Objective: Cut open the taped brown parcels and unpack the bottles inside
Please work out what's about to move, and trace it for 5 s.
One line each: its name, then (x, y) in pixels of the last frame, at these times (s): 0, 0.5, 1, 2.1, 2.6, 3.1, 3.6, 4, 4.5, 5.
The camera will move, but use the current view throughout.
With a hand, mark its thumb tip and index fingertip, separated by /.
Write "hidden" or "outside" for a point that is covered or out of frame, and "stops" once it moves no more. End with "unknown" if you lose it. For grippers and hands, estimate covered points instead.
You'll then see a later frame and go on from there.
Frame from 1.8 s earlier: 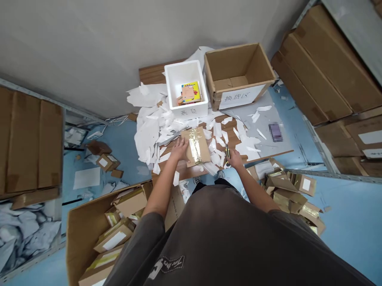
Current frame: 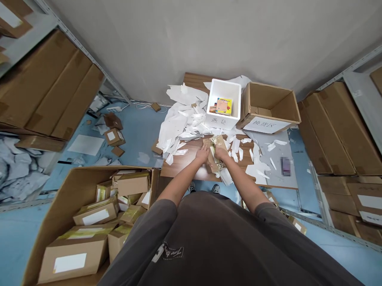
small taped brown parcel: (216, 153) (217, 154) (217, 155) (208, 160) stops
yellow and black utility knife: (215, 146) (221, 172) (236, 161) (231, 164) (228, 169) (227, 171) (229, 173) (228, 173) (232, 174) (232, 170)
left hand: (210, 167)/(210, 148) (210, 167)/(209, 148) (214, 170)/(210, 151) (214, 177)/(218, 163) (214, 176)/(217, 163) (212, 176)/(216, 162) (213, 176)/(217, 163) (213, 176)/(218, 165) (216, 163)/(218, 154) (216, 165)/(219, 150)
right hand: (212, 153)/(215, 146) (219, 175)/(221, 165) (230, 166)/(239, 158) (232, 164)/(230, 162) (230, 168)/(229, 168) (226, 170)/(225, 172) (229, 173)/(230, 177) (228, 174)/(228, 177) (234, 173)/(231, 177) (230, 171)/(230, 167)

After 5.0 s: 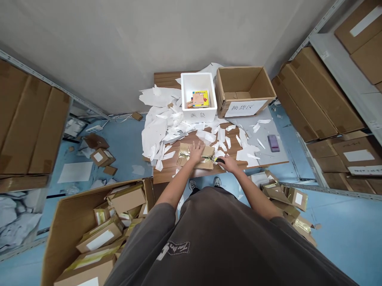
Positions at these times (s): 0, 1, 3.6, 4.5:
yellow and black utility knife: (220, 160) (220, 155) (216, 144) (221, 153)
left hand: (204, 160)/(205, 144) (204, 155)/(205, 148) (209, 169)/(206, 156) (207, 169)/(207, 156)
right hand: (219, 162)/(218, 158) (221, 157)/(220, 152) (215, 146)/(215, 146) (219, 157)/(220, 156)

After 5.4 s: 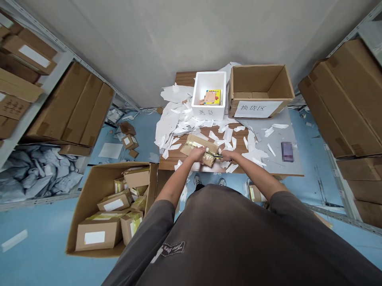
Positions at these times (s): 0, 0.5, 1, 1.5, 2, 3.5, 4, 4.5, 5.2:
small taped brown parcel: (200, 149) (200, 150) (196, 149) (198, 150) (198, 148) (201, 156) (205, 157) (194, 152) (195, 145)
yellow and black utility knife: (217, 156) (223, 156) (229, 156) (219, 151) (219, 151) (215, 146) (217, 166) (214, 156) (203, 154)
left hand: (201, 164)/(207, 153) (200, 164)/(207, 154) (198, 163)/(203, 149) (205, 154)/(202, 140) (203, 149)/(203, 138) (199, 158)/(194, 149) (202, 159)/(198, 155) (185, 154)/(189, 156) (191, 155)/(189, 153)

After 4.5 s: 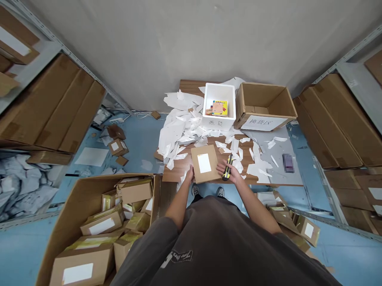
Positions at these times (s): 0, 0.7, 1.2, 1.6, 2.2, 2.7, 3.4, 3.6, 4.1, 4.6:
small taped brown parcel: (205, 163) (207, 156) (209, 156) (211, 155) (210, 155) (211, 155) (212, 157) (210, 158) stops
yellow and black utility knife: (227, 168) (218, 165) (214, 151) (206, 148) (212, 157) (217, 166) (232, 160) (230, 158) (229, 154) (228, 163)
left hand: (196, 164)/(198, 167) (202, 165)/(197, 163) (207, 164)/(203, 146) (207, 164)/(203, 147) (206, 164)/(203, 148) (208, 162)/(203, 147) (210, 166)/(201, 153) (213, 170)/(211, 158) (215, 174)/(218, 161) (214, 175)/(218, 160)
right hand: (224, 163)/(222, 160) (213, 162)/(211, 159) (210, 153)/(212, 147) (199, 157)/(205, 143) unknown

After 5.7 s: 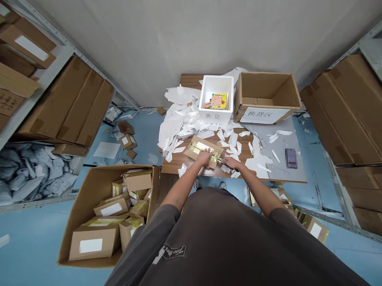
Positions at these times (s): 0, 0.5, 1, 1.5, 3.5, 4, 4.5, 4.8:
yellow and black utility knife: (221, 160) (228, 163) (228, 165) (226, 162) (218, 141) (220, 156) (226, 145) (223, 160)
left hand: (207, 169)/(213, 157) (213, 162)/(212, 151) (211, 159)/(210, 145) (211, 157)/(210, 148) (197, 163)/(192, 157) (197, 170)/(206, 163) (208, 172)/(212, 157) (211, 172)/(212, 157)
right hand: (220, 161)/(224, 166) (229, 163)/(231, 169) (226, 165)/(227, 163) (227, 164)/(230, 161) (212, 141)/(218, 140) (213, 156)/(218, 155) (225, 149)/(225, 150) (225, 164)/(226, 167)

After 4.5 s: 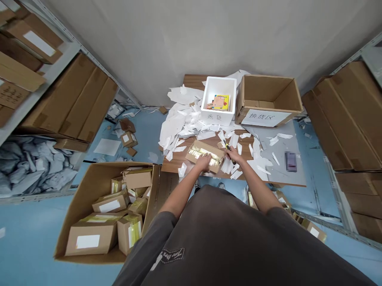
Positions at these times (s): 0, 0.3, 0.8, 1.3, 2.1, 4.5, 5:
small taped brown parcel: (205, 156) (205, 156) (205, 156) (205, 157) (205, 158) (189, 151) (191, 150)
yellow and black utility knife: (226, 146) (223, 161) (224, 162) (229, 169) (225, 159) (236, 167) (236, 167)
left hand: (208, 172)/(212, 157) (210, 172)/(212, 157) (210, 173)/(213, 157) (213, 166)/(212, 153) (212, 157)/(211, 149) (178, 154)/(179, 152) (179, 156)/(183, 149)
right hand: (225, 150)/(225, 151) (225, 165)/(226, 168) (225, 167)/(227, 168) (227, 172)/(230, 175) (227, 165)/(229, 162) (197, 140)/(204, 136) (201, 151)/(202, 144)

